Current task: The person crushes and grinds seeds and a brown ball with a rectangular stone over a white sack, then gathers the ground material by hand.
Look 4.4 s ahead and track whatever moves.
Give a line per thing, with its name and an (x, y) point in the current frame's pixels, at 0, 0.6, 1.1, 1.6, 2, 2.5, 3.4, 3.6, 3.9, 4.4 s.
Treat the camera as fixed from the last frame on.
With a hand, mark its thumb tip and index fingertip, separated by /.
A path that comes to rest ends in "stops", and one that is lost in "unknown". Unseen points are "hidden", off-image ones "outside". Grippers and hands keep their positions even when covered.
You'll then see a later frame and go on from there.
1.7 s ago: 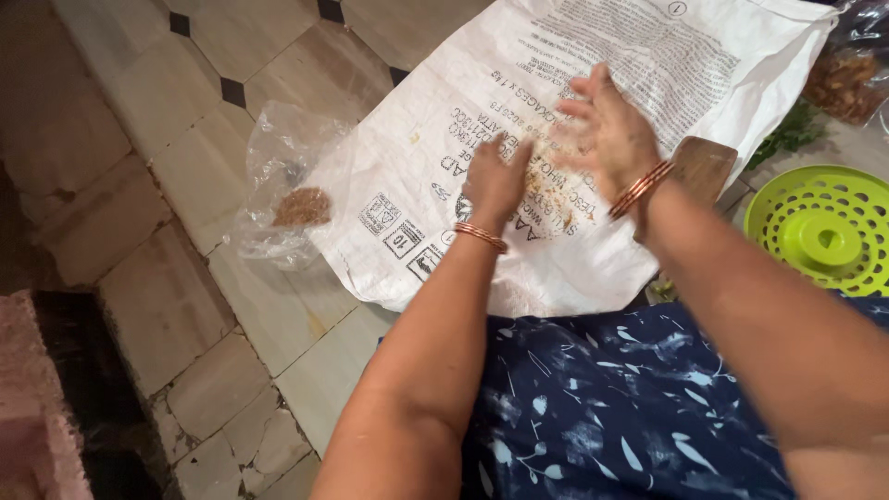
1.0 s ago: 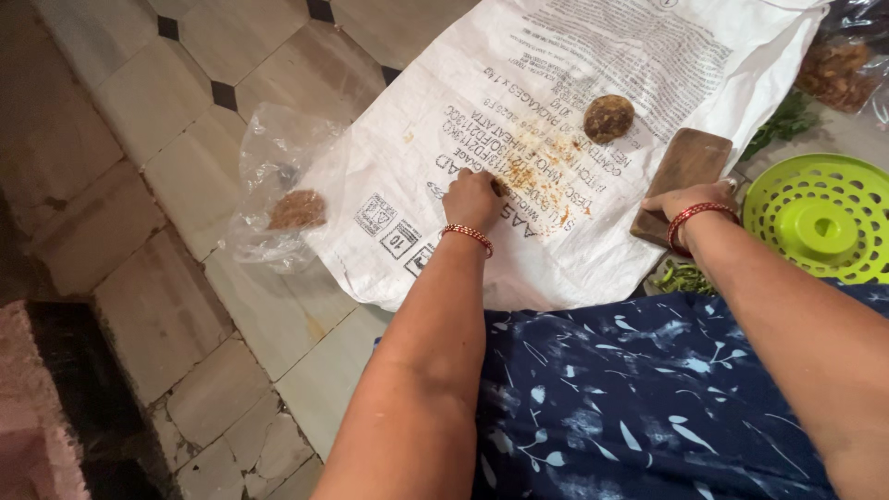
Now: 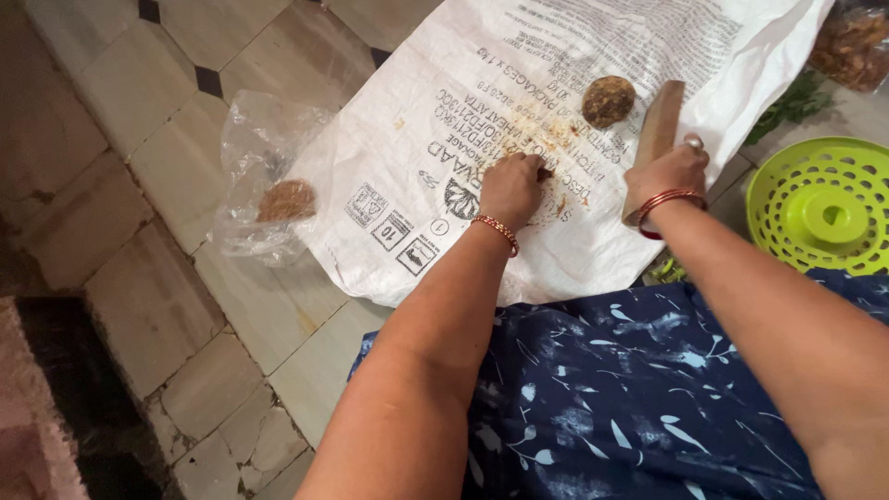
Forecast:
rectangular grinding stone: (656, 143) (668, 47) (597, 97) (609, 94) (608, 106) (605, 120) (617, 85) (571, 124) (576, 111) (590, 109)
small brown chunk: (545, 174) (537, 176) (537, 176) (530, 180) (542, 188) (546, 192) (538, 183) (534, 183) (537, 182) (542, 181)
left hand: (538, 176)/(539, 168) (511, 165)/(513, 159) (490, 145)/(498, 156) (519, 181)/(519, 180) (537, 187)/(537, 185) (546, 189)/(533, 193) (541, 180)/(529, 184) stops
right hand: (629, 175)/(688, 144) (666, 50)/(679, 48) (566, 134)/(598, 124) (578, 137)/(615, 120) (580, 145)/(617, 131) (575, 161)/(615, 140) (573, 136)/(608, 116) (549, 157)/(584, 127) (547, 156)/(579, 131) (560, 153)/(589, 138)

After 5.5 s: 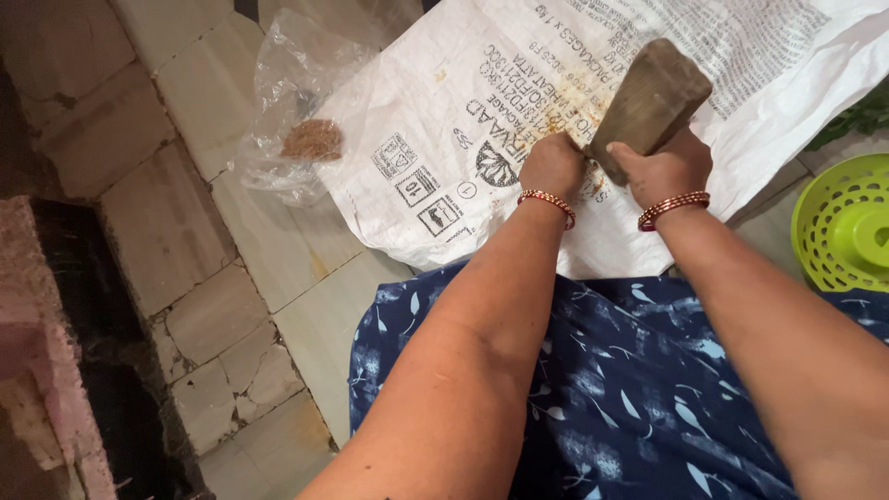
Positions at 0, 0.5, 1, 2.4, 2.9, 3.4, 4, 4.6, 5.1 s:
rectangular grinding stone: (650, 107) (660, 105) (662, 102) (644, 110) (639, 113) (637, 117) (664, 86) (632, 92) (641, 107)
left hand: (579, 150)/(574, 152) (584, 147)/(575, 153) (578, 149)/(575, 152) (577, 153)/(570, 154) (577, 153)/(575, 141) (578, 153)/(574, 148) (575, 154)/(567, 145) (560, 146)/(560, 144) (582, 182)/(552, 140)
right hand: (609, 144)/(646, 125) (616, 141)/(661, 114) (620, 140)/(665, 124) (612, 148)/(648, 125) (608, 152)/(651, 127) (608, 155)/(648, 130) (622, 133)/(660, 116) (607, 130)/(637, 115) (610, 142)/(646, 120)

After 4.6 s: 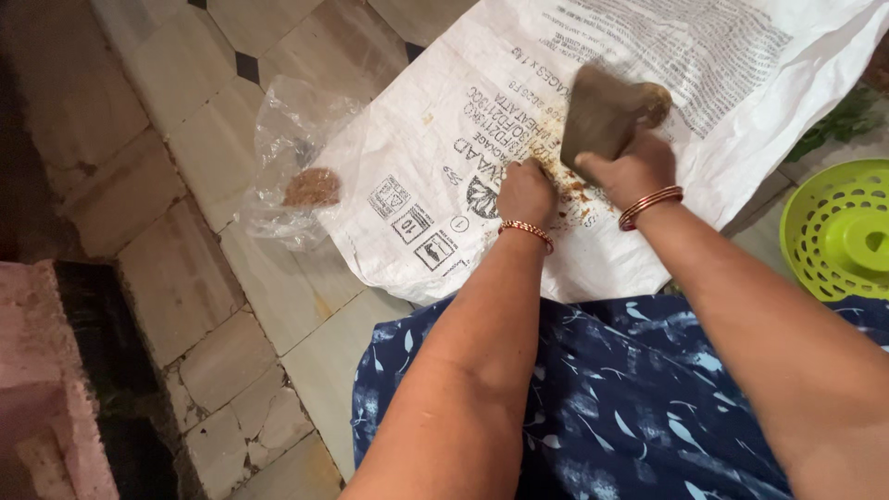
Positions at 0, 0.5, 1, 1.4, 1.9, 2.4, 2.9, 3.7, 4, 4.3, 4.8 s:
rectangular grinding stone: (601, 121) (612, 134) (594, 133) (588, 139) (609, 112) (597, 133) (601, 130) (601, 128) (611, 110) (610, 115) (610, 107)
left hand: (541, 175)/(542, 172) (565, 206)/(533, 169) (536, 171)/(526, 161) (536, 175)/(534, 173) (554, 178)/(555, 175) (553, 179)/(555, 172) (556, 178)/(548, 167) stops
right hand: (582, 157)/(610, 141) (586, 168)/(619, 145) (578, 167)/(613, 138) (576, 175)/(607, 156) (583, 153)/(615, 130) (576, 167)/(606, 152) (578, 169)/(608, 148) (577, 159)/(607, 145) stops

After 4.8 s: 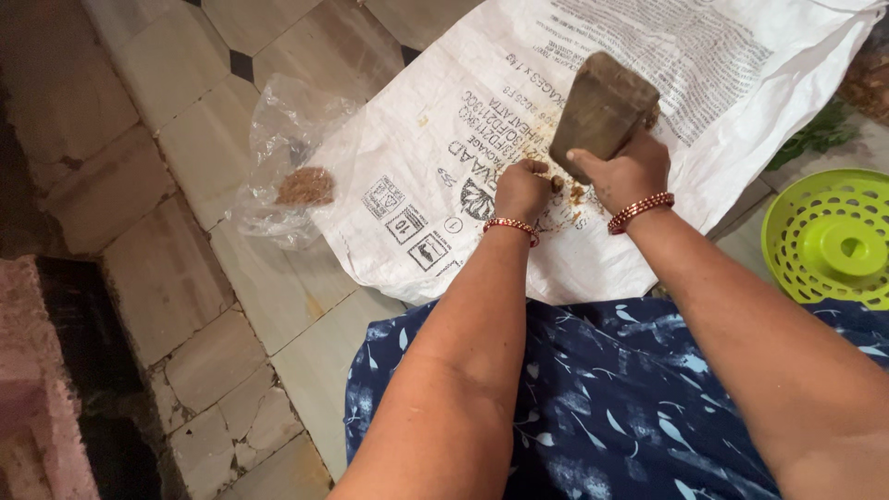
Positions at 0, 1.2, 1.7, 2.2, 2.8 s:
rectangular grinding stone: (603, 112) (613, 115) (619, 106) (594, 133) (612, 118)
right hand: (570, 158)/(598, 139) (579, 158)/(607, 141) (581, 152)/(612, 133) (577, 160)/(606, 141) (578, 165)/(618, 143)

